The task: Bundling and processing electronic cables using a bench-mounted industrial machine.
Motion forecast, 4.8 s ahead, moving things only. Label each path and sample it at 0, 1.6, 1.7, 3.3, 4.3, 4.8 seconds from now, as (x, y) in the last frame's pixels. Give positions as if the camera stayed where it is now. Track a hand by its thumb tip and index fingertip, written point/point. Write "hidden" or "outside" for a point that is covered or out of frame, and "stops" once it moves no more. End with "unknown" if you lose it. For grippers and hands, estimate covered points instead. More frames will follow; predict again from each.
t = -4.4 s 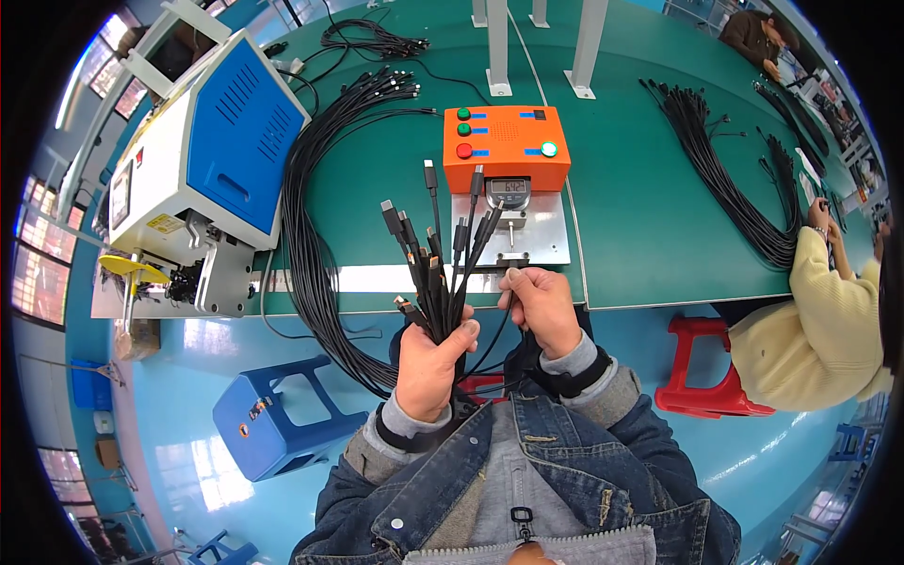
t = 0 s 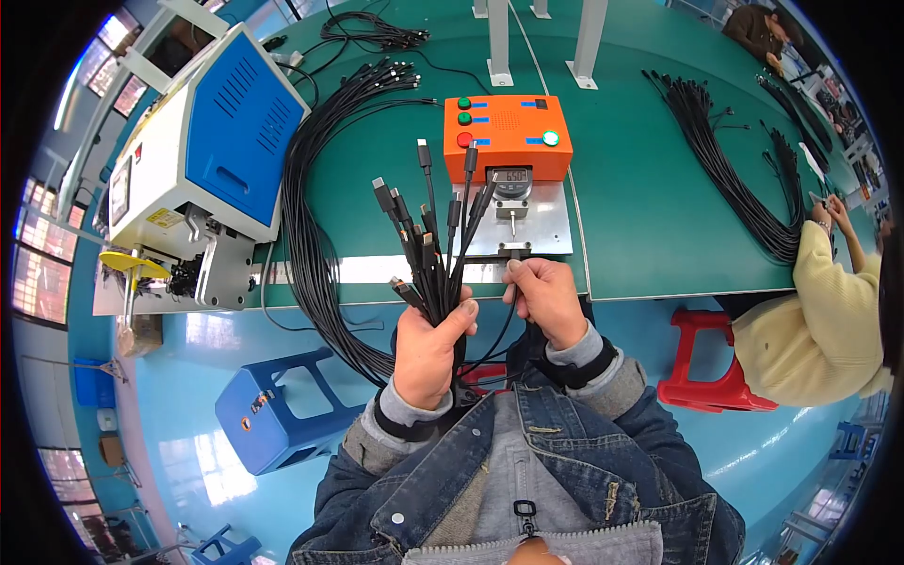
bundle of black USB cables: hidden (410, 300) (409, 300) (428, 300) (433, 309) (434, 315)
black USB cable: (511, 302) (533, 308) (531, 308) hidden (385, 364) (390, 360)
right hand: (513, 261)/(505, 283) (541, 281)/(528, 299) (539, 279)/(526, 297) unknown

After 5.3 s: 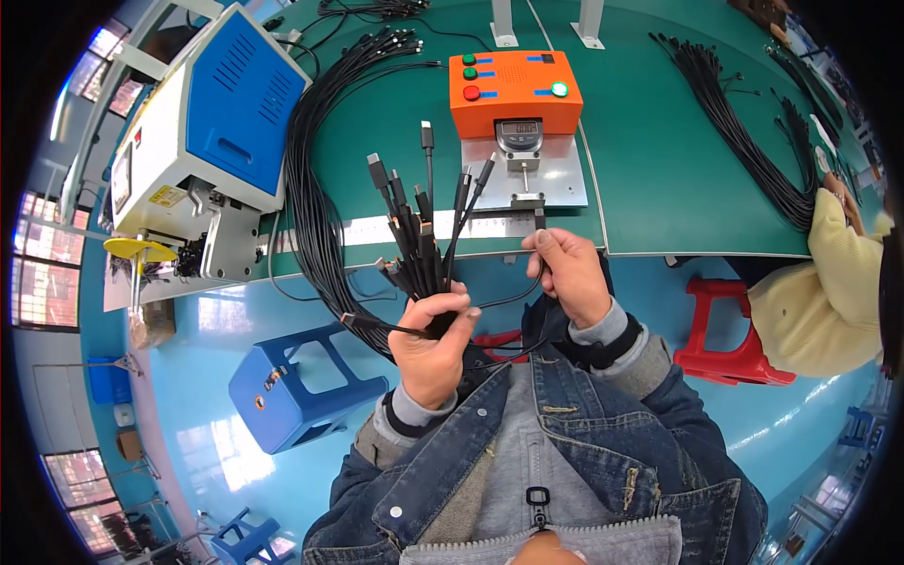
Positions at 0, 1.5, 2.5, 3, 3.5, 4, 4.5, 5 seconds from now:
bundle of black USB cables: (425, 275) (431, 270) (418, 266) (446, 255) (443, 245) (460, 245) (486, 276) (460, 256)
black USB cable: (388, 328) (395, 314) (379, 315) (407, 298) (397, 304) (413, 291) (458, 294) (427, 288)
left hand: (462, 310)/(463, 303) (465, 302)/(446, 306) (470, 292)/(450, 301) (479, 287)/(458, 293) (465, 288)/(456, 281) (473, 289)/(463, 271) (501, 308)/(478, 267) (477, 287)/(474, 280)
right hand: (543, 231)/(528, 246) (530, 216)/(513, 233) (527, 233)/(516, 255) (532, 226)/(519, 246) (530, 221)/(517, 241) (528, 236)/(519, 257) (532, 258)/(531, 270) (552, 232)/(530, 243)

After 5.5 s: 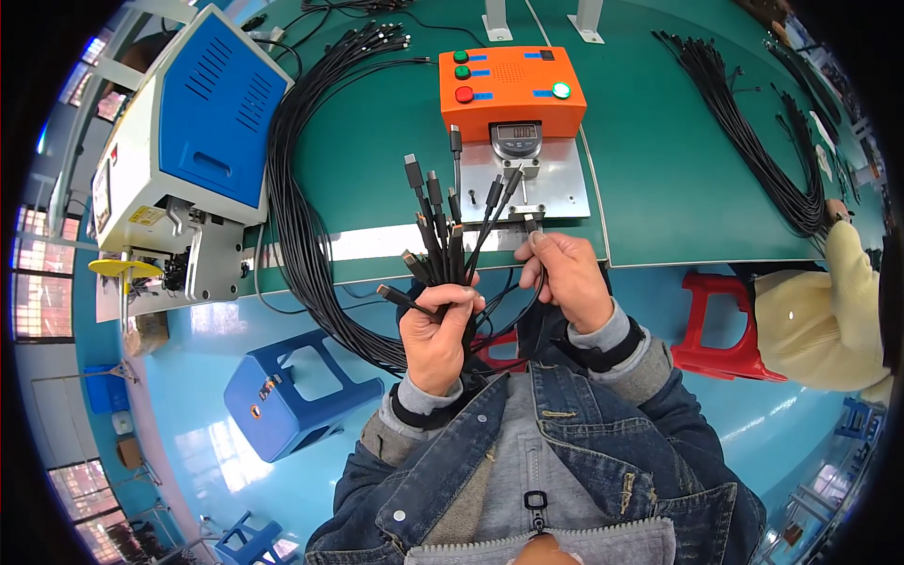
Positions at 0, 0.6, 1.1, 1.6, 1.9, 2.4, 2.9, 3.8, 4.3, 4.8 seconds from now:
bundle of black USB cables: (446, 268) (445, 269) (445, 267) (463, 275) (473, 281) (443, 266) (424, 267) (431, 273) (433, 274) (432, 283)
black USB cable: (411, 304) (410, 307) (409, 307) (429, 306) (436, 308) (410, 300) (396, 307) (410, 309) (413, 311) (418, 322)
black USB cable: hidden hidden hidden hidden (514, 252) (524, 266) (534, 274) (534, 275) (531, 270) hidden
left hand: (466, 302)/(466, 294) (464, 304)/(462, 299) (462, 302)/(450, 299) (477, 308)/(481, 308) (483, 315)/(485, 313) (460, 296)/(460, 289) (451, 301)/(443, 295) (459, 304)/(463, 297) (464, 309)/(470, 295) (466, 315)/(475, 311)

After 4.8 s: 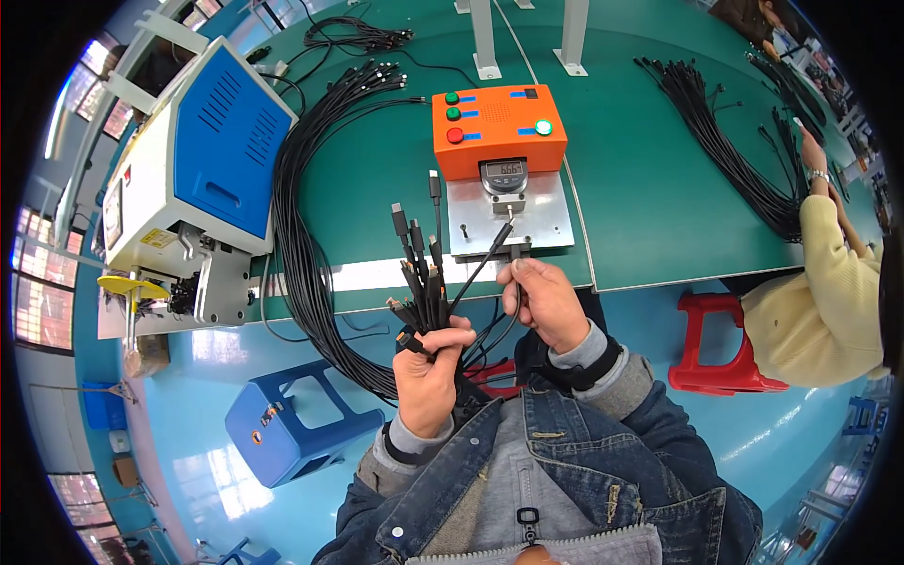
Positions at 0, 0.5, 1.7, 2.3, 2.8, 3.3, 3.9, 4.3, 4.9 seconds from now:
bundle of black USB cables: (428, 311) (437, 305) (438, 301) (443, 295) (441, 292) (442, 289) (457, 317) (456, 311) (446, 313)
black USB cable: (415, 346) (419, 338) (425, 333) (432, 327) (430, 325) (429, 323) (437, 350) (435, 340) (425, 350)
left hand: (460, 340)/(468, 336) (461, 339)/(467, 333) (460, 326)/(463, 322) (468, 321)/(471, 317) (468, 318)/(471, 315) (467, 317)/(469, 315) (474, 351)/(477, 349) (475, 344)/(479, 342) (473, 338)/(471, 339)

